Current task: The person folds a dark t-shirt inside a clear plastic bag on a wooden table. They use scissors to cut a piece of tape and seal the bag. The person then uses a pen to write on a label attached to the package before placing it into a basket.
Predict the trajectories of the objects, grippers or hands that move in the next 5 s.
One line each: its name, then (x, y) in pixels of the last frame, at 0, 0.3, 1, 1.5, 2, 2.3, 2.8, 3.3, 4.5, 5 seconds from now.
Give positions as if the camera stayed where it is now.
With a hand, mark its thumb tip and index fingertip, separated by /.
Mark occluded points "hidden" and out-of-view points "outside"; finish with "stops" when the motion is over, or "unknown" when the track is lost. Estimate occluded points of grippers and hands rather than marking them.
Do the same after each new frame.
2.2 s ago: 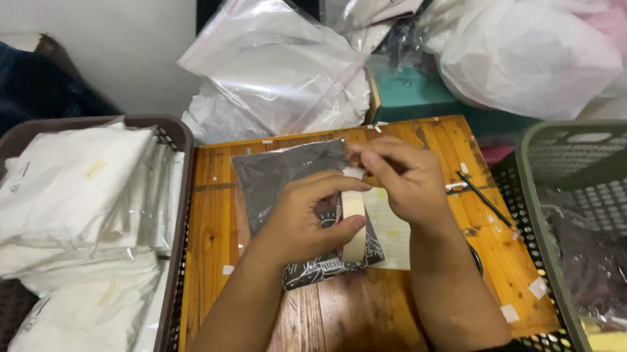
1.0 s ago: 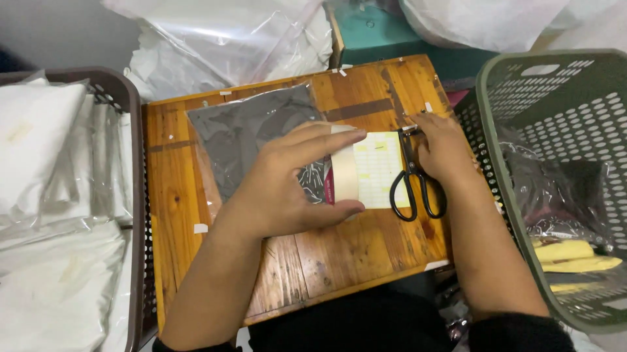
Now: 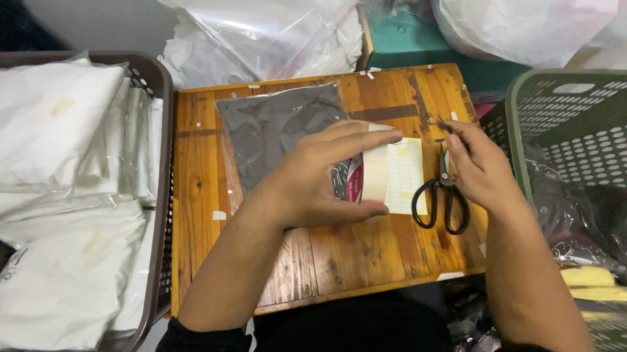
roll of masking tape: (370, 176) (371, 187) (377, 204) (366, 202) (354, 251) (354, 257) (413, 231) (493, 239) (487, 221) (487, 221)
small thread snips: (455, 135) (438, 175) (418, 189) (443, 172) (444, 184) (444, 191) stops
small piece of masking tape: hidden hidden hidden (388, 137) (396, 186) (400, 208) (553, 173) (553, 197) (331, 183) (331, 184)
left hand: (386, 210)/(400, 135) (385, 221)/(408, 153) (390, 236)/(418, 172) (379, 237)/(409, 159) (366, 268)/(392, 228) (362, 279)/(388, 243) (443, 212)/(423, 220) (422, 196)/(413, 172) (324, 195)/(325, 192) (322, 196)/(322, 191)
right hand: (450, 143)/(444, 122) (432, 187)/(420, 167) (407, 198)/(408, 189) (432, 177)/(440, 165) (405, 209)/(402, 173) (396, 219)/(396, 210) (515, 209)/(555, 177) (509, 236)/(561, 195) (332, 189)/(337, 183) (336, 190)/(340, 169)

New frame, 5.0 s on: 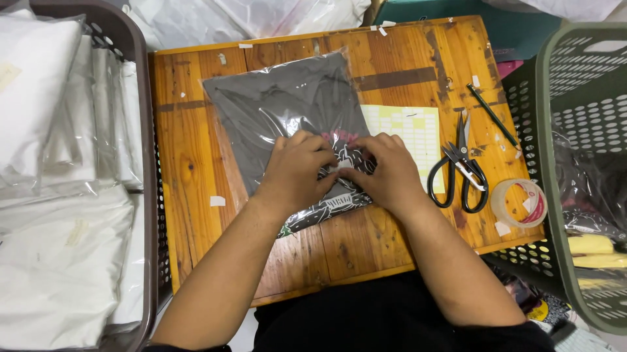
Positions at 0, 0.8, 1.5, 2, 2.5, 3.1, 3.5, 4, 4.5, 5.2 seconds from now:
dark printed t-shirt in clear bag: (289, 140) (297, 149) (285, 170) (282, 165) stops
dark green pencil: (493, 115) (498, 101) (404, 151) (406, 157) (399, 162) (394, 166) stops
small piece of masking tape: (344, 165) (346, 170) (345, 176) (338, 177) stops
left hand: (333, 178)/(332, 171) (348, 192)/(340, 148) (338, 182)/(347, 166) (338, 188)/(345, 166) (339, 191)/(345, 165) stops
right hand: (348, 171)/(353, 147) (509, 126)/(511, 129) (356, 169)/(355, 160) (355, 174)/(352, 169) (348, 173)/(346, 171) stops

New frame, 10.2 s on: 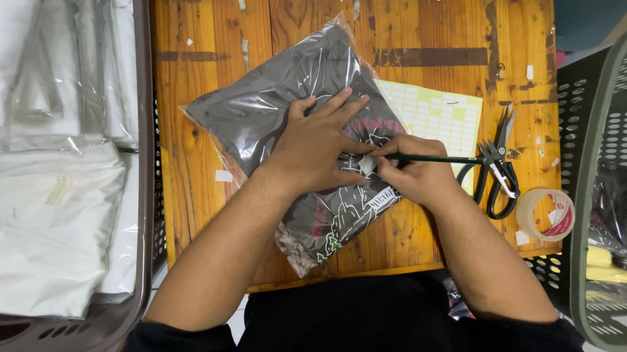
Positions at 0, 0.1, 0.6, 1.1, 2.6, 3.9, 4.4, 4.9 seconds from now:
dark printed t-shirt in clear bag: (302, 146) (302, 146) (302, 146) (302, 146) (302, 146) (113, 185) outside (13, 277)
dark green pencil: (432, 158) (433, 160) (438, 157) (439, 158) (465, 103) (412, 145) stops
small piece of masking tape: (366, 164) (366, 164) (366, 164) (366, 164) (366, 164) (195, 178) outside outside
left hand: (361, 182)/(369, 153) (362, 182)/(369, 153) (362, 184)/(369, 153) (362, 183)/(370, 153) (367, 180)/(374, 142) (33, 319)/(72, 315) outside (238, 318)/(236, 287)
right hand: (375, 157)/(374, 155) (377, 158)/(376, 157) (380, 155)/(379, 154) (381, 156)/(379, 155) (440, 135)/(462, 162) (223, 91)/(236, 84) outside (310, 186)/(305, 158)

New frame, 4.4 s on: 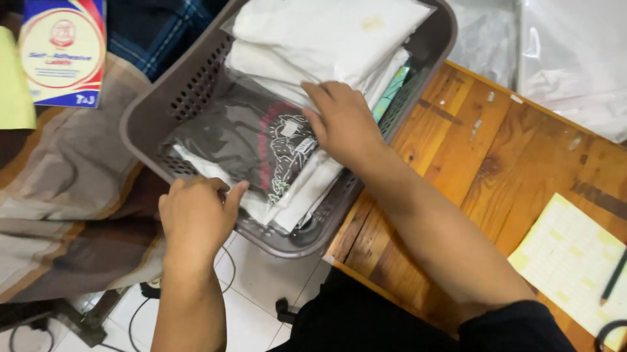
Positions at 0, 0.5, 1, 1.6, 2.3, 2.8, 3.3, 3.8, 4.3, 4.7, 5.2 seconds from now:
dark printed t-shirt in clear bag: (250, 145) (308, 156) stops
dark printed t-shirt in clear bag: outside outside outside outside outside outside (611, 298) (553, 265) (552, 254) (557, 260) (567, 252)
yellow sheet of white labels: (578, 269) (578, 269) (578, 269) (578, 269) (578, 269) (578, 269) (578, 269) (578, 269) (578, 269) (578, 269) outside
small piece of masking tape: (289, 128) (304, 137) stops
left hand: (243, 185)/(227, 190) (424, 297)/(436, 275) (529, 328)/(534, 277) outside outside outside (566, 228)/(533, 268) (466, 160)/(470, 168) (472, 147)/(499, 135) (538, 182)/(530, 167) (550, 315)/(571, 250)
right hand: (309, 112)/(307, 86) (511, 242)/(521, 220) outside outside outside outside outside outside outside (596, 308)/(624, 290) (611, 293)/(622, 268)

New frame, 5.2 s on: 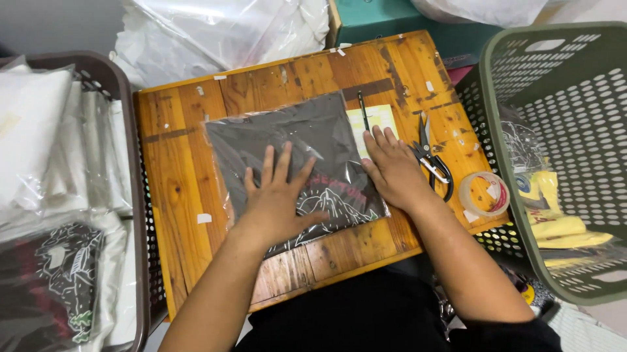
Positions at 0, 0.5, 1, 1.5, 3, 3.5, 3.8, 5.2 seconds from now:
dark green pencil: (364, 112) (383, 91) (396, 68) hidden (402, 78) stops
yellow sheet of white labels: (372, 132) (363, 117) (377, 101) (384, 100) stops
small white strip of tape: (339, 51) (339, 51) (339, 51) (340, 50) (286, 131) (303, 173) (326, 189) (332, 185)
left hand: (326, 219)/(308, 161) (316, 226)/(302, 169) (322, 223)/(304, 166) (318, 218)/(305, 160) (278, 156)/(268, 134) (302, 175)/(302, 171) (323, 188)/(324, 185) (321, 196)/(331, 176)
right hand: (363, 161)/(362, 136) (374, 128)/(382, 106) (393, 102)/(392, 78) (346, 49)/(346, 39) (306, 117)/(304, 113) (305, 177)/(306, 171) (329, 193)/(325, 187) (329, 193)/(332, 189)

